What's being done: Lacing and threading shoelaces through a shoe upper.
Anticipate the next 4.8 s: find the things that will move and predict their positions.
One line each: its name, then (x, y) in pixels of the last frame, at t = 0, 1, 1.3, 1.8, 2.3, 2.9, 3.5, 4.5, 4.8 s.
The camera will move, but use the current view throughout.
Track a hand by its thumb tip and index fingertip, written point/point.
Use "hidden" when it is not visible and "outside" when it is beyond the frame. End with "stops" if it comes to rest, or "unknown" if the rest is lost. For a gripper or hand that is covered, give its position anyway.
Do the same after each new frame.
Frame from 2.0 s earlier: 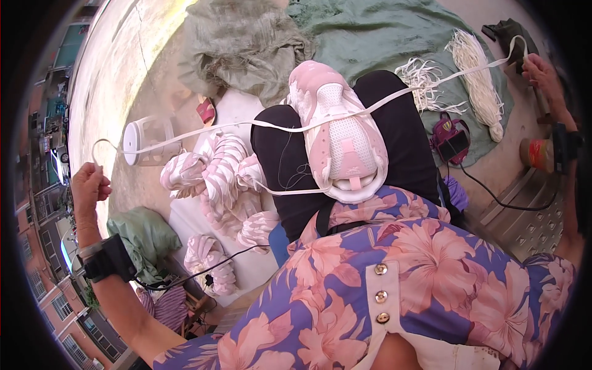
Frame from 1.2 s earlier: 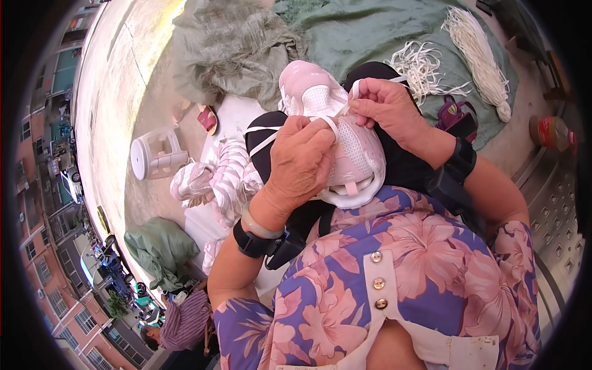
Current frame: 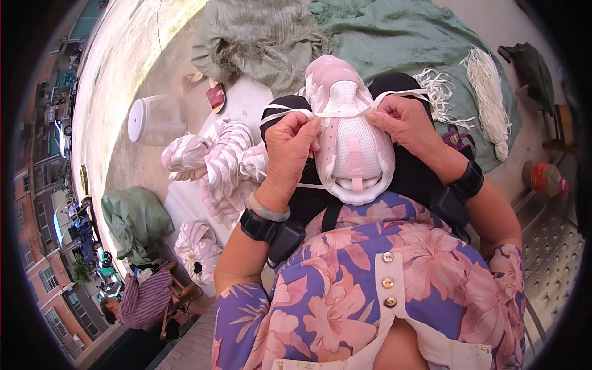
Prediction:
pink and white shoe upper: (350, 131) (342, 134) (344, 136) (351, 134) (351, 132) (342, 129) (347, 125) (339, 133) (336, 139)
left hand: (317, 119)/(318, 126) (325, 115)/(319, 118) (331, 111)/(323, 116) (344, 112)/(337, 112) (340, 138)/(335, 106) (327, 132)/(321, 122) (332, 129)/(324, 121) (328, 117)/(330, 101) (327, 120)/(333, 112)
right hand: (370, 116)/(381, 121) (356, 156)/(349, 127) (357, 154)/(350, 122) (363, 149)/(354, 122) (365, 140)/(355, 123) (345, 133)/(345, 116) (346, 127)/(348, 113) (344, 119)/(343, 110) (340, 127)/(347, 115)

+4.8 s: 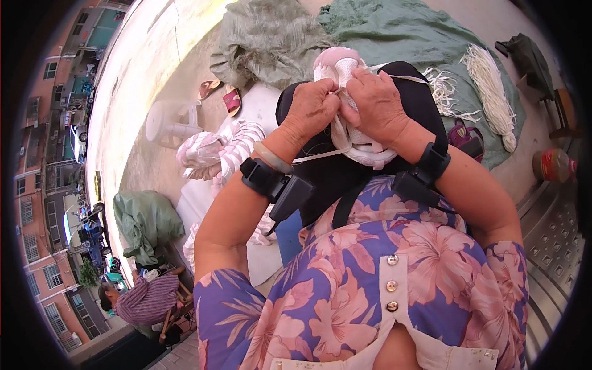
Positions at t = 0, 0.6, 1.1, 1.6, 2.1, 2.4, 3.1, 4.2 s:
pink and white shoe upper: (342, 111) (356, 110) (357, 108) (353, 103) stops
flat white shoelace: (340, 92) (348, 94) (354, 91) (347, 89) stops
left hand: (333, 95)/(338, 90) (335, 103)/(321, 76) (336, 83)/(316, 69) (322, 97)/(320, 80) (328, 83)/(333, 87) (318, 75)/(330, 74) (328, 83)/(325, 84) (317, 68)/(322, 67)
right hand: (345, 100)/(350, 89) (435, 138)/(440, 137) (477, 153)/(482, 153) (389, 107)/(386, 89) (390, 120)/(388, 117) (389, 127)/(390, 123) (375, 122)/(366, 88) (383, 116)/(381, 111)

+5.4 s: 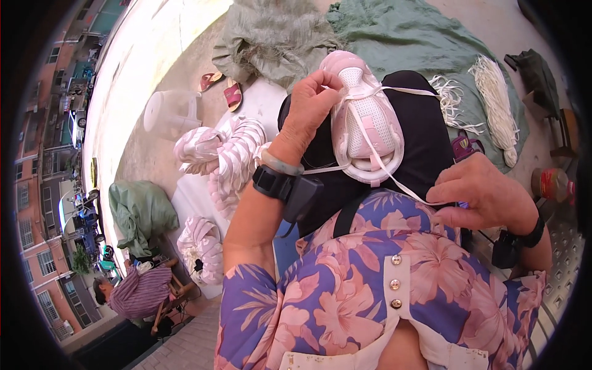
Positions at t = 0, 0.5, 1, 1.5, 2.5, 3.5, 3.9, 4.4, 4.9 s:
pink and white shoe upper: (363, 118) (379, 116) (382, 118) (386, 123) (373, 114) (365, 115) (367, 114) (365, 112) (364, 117)
flat white shoelace: (354, 97) (374, 92) (379, 93) (387, 93) (365, 103) (359, 99) (363, 97) (365, 97) (371, 98)
left hand: (342, 100)/(345, 88) (368, 102)/(357, 99) (373, 102)/(359, 102) (373, 106)/(374, 101) (275, 170)/(267, 179) (344, 116)/(329, 119) (361, 123)/(347, 124) (372, 148)/(361, 148) (366, 192)/(352, 188)
right hand: (441, 204)/(438, 190) (378, 121)/(385, 89) (394, 113)/(394, 98) (393, 111)/(388, 105) (398, 112)/(386, 76) (378, 80)/(376, 80) (379, 75)/(372, 77) (377, 71)/(373, 85) (384, 78)/(374, 85)

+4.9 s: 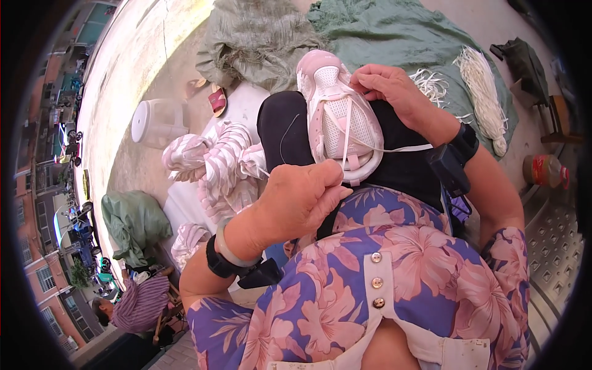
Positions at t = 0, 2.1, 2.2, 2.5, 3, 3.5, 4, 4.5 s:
flat white shoelace: (344, 97) (343, 101) (346, 100) (345, 103) (347, 96) (333, 107) (340, 97) (336, 100)
left hand: (344, 193)/(329, 190) (328, 188)/(332, 176) (322, 214)/(328, 196) (326, 216)/(323, 209) (327, 185)/(316, 187) (283, 158)/(273, 163) (200, 199)/(200, 196) (163, 217)/(162, 217)
right hand: (359, 76)/(350, 83) (346, 78)/(345, 90) (347, 85)/(344, 95) (365, 130)/(370, 112) (365, 117)/(373, 108) (388, 146)/(393, 135) (516, 120)/(515, 113) (556, 136)/(556, 128)

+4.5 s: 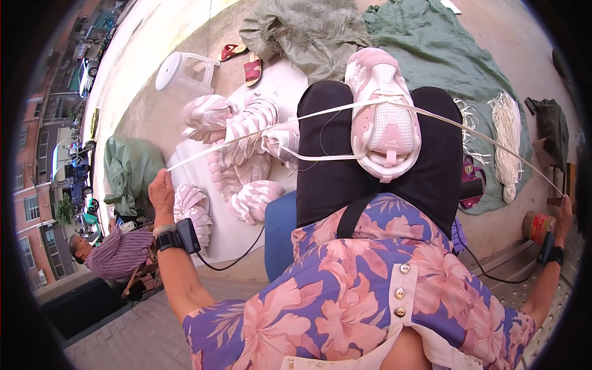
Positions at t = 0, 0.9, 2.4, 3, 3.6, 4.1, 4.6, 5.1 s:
flat white shoelace: (384, 101) (378, 96) (333, 95) (339, 97) (405, 98) (404, 92) (413, 64) (479, 129)
left hand: (168, 171)/(167, 171) (315, 42)/(312, 36) (414, 78)/(410, 83) (417, 84)/(413, 88) (403, 88)/(403, 94) (406, 92)/(405, 99) (435, 65)/(425, 39) (464, 173)/(452, 173)
right hand: (564, 199)/(566, 191) (474, 99)/(464, 91) (426, 62)/(414, 59) (429, 76)/(419, 74) (410, 87)/(401, 90) (409, 87)/(401, 90) (426, 59)/(420, 59) unknown

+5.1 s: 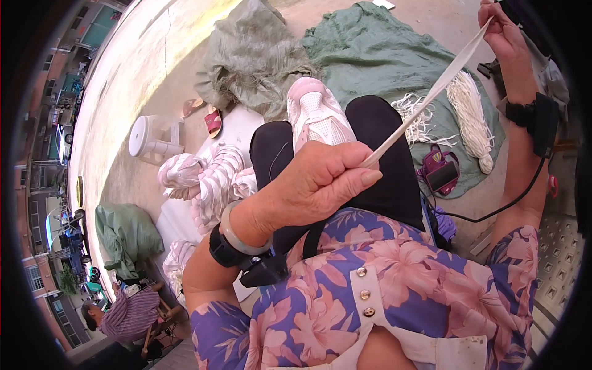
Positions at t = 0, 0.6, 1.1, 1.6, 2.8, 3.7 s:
pink and white shoe upper: (320, 125) (320, 125) (314, 140) (320, 138) stops
flat white shoelace: (407, 123) (405, 162) (321, 146) (316, 145) (315, 110) (319, 123)
left hand: (378, 175)/(374, 177) (375, 202)/(364, 202) (376, 195)/(368, 195) (372, 223)/(355, 219) (320, 235)/(326, 231) (256, 159)/(256, 146)
right hand: (496, 5)/(492, 5) (494, 22)/(492, 26) (319, 100)/(337, 92) (311, 106)/(327, 98) (410, 84)/(401, 84) (403, 128)/(401, 116)

